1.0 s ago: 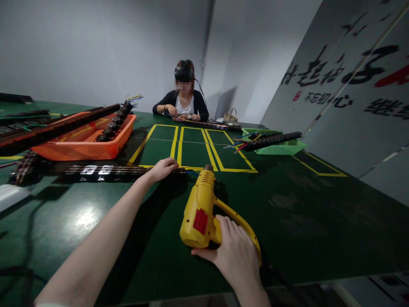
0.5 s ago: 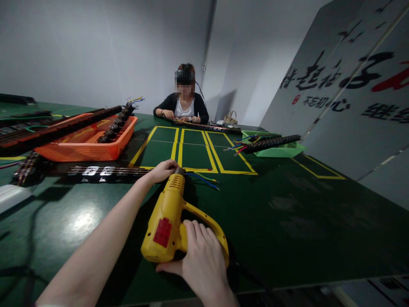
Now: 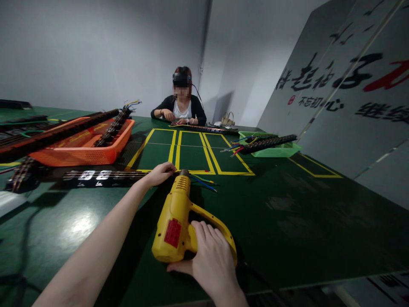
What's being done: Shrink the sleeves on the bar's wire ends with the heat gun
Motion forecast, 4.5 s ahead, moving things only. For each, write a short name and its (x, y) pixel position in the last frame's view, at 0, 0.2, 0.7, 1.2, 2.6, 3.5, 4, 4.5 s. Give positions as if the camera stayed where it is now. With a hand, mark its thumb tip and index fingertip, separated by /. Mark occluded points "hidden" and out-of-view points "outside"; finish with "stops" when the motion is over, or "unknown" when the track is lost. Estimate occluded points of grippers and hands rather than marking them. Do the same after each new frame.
yellow heat gun: (175, 222) (188, 220) (201, 216) (166, 225) (190, 219) (150, 245) stops
black bar with yellow, blue and green wires: (118, 178) (117, 179) (117, 178) (116, 178) (117, 178) (113, 177) (121, 173) (172, 155)
left hand: (174, 172)/(175, 173) (175, 172)/(175, 172) (172, 175)/(176, 173) (172, 176)/(176, 173) (171, 177)/(175, 173) (150, 184)/(152, 174) (158, 178)/(160, 169) (183, 167)/(195, 162)
right hand: (163, 271)/(190, 225) (179, 264)/(203, 222) (191, 253)/(214, 220) (153, 277)/(183, 225) (178, 263)/(205, 222) (157, 278)/(169, 241) (207, 219)/(210, 199) (219, 206)/(219, 187)

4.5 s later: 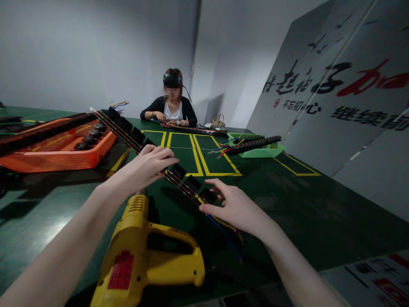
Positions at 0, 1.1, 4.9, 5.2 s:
black bar with yellow, blue and green wires: (153, 158) (262, 119) (255, 137) (255, 137)
right hand: (199, 208)/(202, 189) (268, 134)/(262, 137) (241, 182)/(239, 182) (225, 186)/(225, 180)

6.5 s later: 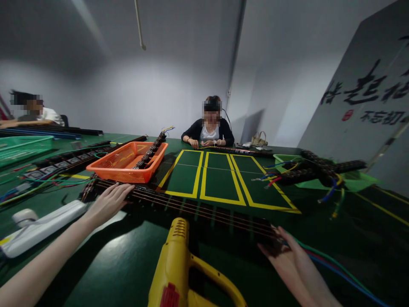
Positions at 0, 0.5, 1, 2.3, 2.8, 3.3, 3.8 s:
yellow heat gun: (174, 273) (174, 273) (170, 275) (242, 281) (224, 274) stops
long black bar with green, red and blue wires: (182, 209) (134, 197) (130, 197) (146, 201) (146, 200) stops
left hand: (127, 199)/(134, 187) (98, 198)/(103, 185) (168, 200)/(177, 191) (221, 207)/(219, 204) (221, 205)/(217, 204) (216, 205)/(214, 205) (215, 206)/(214, 208)
right hand: (277, 227)/(268, 224) (257, 219)/(250, 216) outside/(188, 278) outside/(266, 289) outside/(248, 283) outside/(249, 287) outside/(246, 289)

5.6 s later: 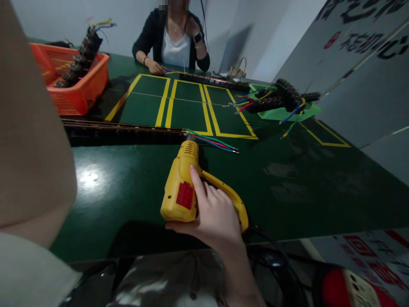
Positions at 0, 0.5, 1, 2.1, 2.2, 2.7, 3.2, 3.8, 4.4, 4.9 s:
yellow heat gun: (184, 186) (184, 187) (197, 190) (180, 191) (178, 191) (187, 191) (203, 197) (203, 198) (189, 193) (181, 192)
long black bar with green, red and blue wires: (109, 134) (109, 134) (109, 134) (86, 128) (87, 128) (84, 129) (100, 131) (102, 131) (96, 130) (88, 129)
right hand: (166, 232)/(194, 166) (166, 225)/(193, 167) (181, 235)/(207, 172) (155, 239)/(190, 172) (154, 239)/(189, 171) (166, 239)/(197, 171) (187, 244)/(215, 177) (187, 244)/(214, 179) (167, 240)/(202, 174) (156, 242)/(190, 173)

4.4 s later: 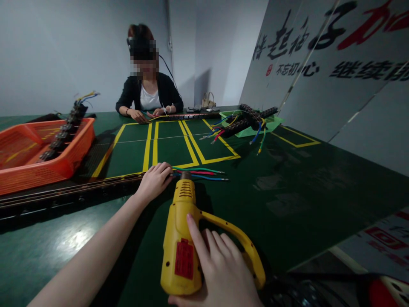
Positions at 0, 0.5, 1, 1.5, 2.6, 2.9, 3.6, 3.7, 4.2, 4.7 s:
yellow heat gun: (183, 239) (174, 241) (208, 239) (224, 228) (166, 232) (175, 232) (224, 230) (223, 230) (196, 228) (168, 230)
long black bar with green, red and blue wires: (80, 195) (71, 197) (74, 197) (74, 196) (67, 197) (72, 196) (71, 197) (71, 198) (65, 199) (65, 198)
right hand: outside/(191, 214) outside/(180, 215) (202, 302)/(215, 214) (216, 265)/(235, 206) (141, 298)/(176, 210) (156, 302)/(182, 209) (218, 272)/(235, 206) (215, 270)/(234, 206) (184, 269)/(208, 204) (147, 293)/(176, 209)

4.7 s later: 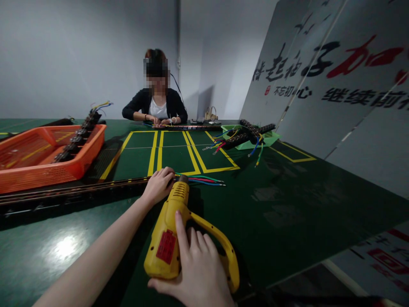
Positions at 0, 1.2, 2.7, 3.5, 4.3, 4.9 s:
yellow heat gun: (170, 232) (219, 236) (174, 236) (217, 234) (205, 231) (169, 233)
long black bar with green, red and blue wires: (78, 196) (89, 194) (85, 195) (89, 194) (88, 195) (85, 195)
right hand: (148, 293)/(179, 212) (214, 284)/(229, 214) (153, 300)/(183, 214) (210, 283)/(226, 213) (193, 271)/(217, 212) (147, 293)/(180, 212)

